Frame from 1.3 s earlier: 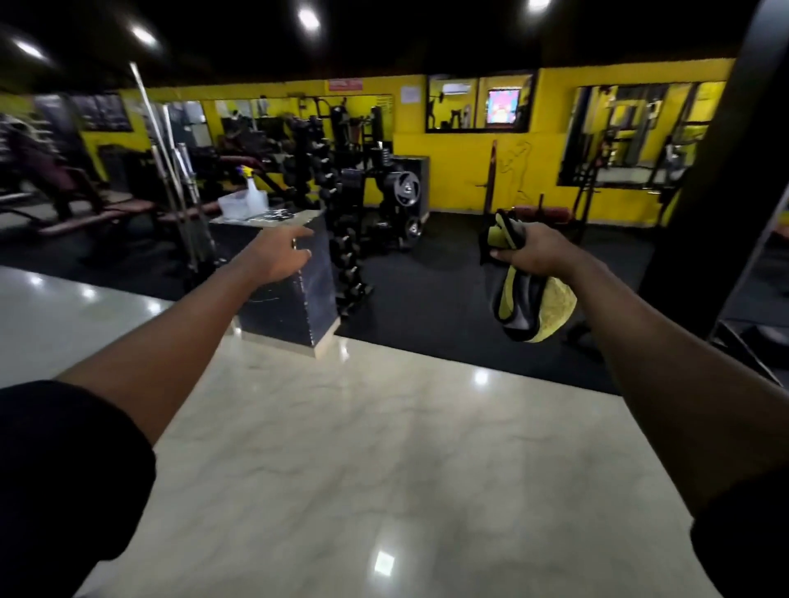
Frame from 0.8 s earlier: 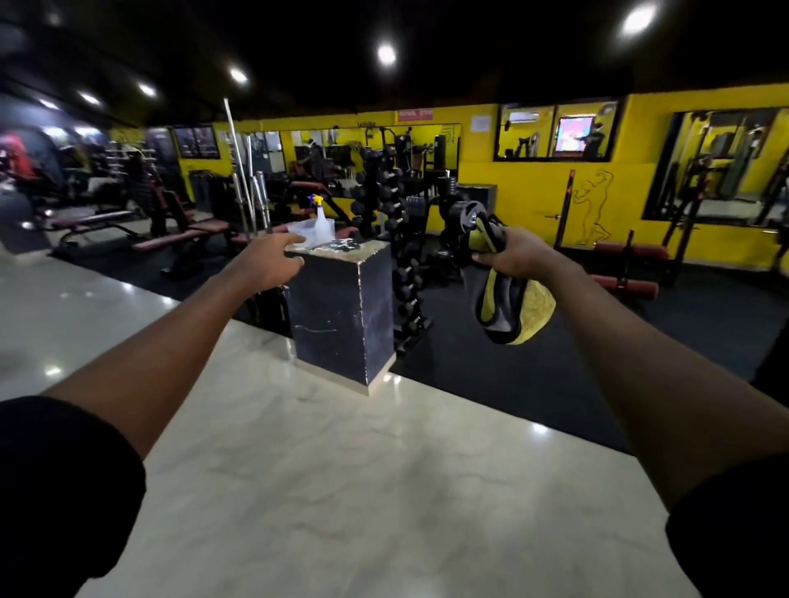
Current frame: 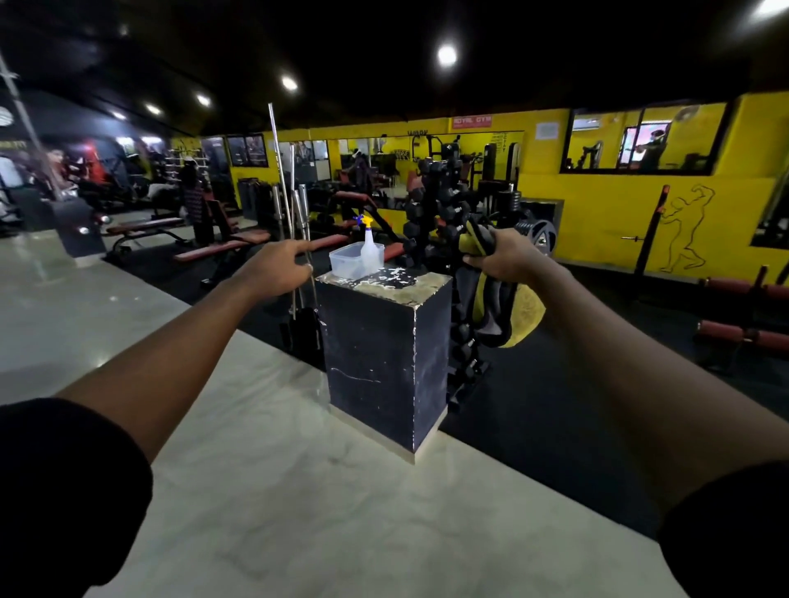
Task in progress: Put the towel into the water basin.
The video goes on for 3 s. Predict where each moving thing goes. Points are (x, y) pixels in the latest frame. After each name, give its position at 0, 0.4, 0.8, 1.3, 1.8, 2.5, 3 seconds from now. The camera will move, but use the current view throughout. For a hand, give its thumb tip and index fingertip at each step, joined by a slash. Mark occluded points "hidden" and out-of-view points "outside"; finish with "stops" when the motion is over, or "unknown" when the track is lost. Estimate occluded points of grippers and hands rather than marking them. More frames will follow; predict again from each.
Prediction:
yellow and grey towel: (499, 293) (424, 248) (389, 226) (371, 209) (354, 203) (348, 232) (353, 260)
left hand: (305, 266)/(330, 242) (288, 226)/(293, 210) (288, 209)/(294, 199) (293, 195)/(298, 186) (304, 195)/(309, 189) (328, 217)/(333, 213) (330, 228)/(336, 224)
right hand: (458, 258)/(472, 245) (399, 222)/(410, 213) (370, 206)/(379, 199) (357, 191)/(366, 185) (343, 188)/(354, 186) (344, 222)/(355, 220) (347, 253)/(359, 257)

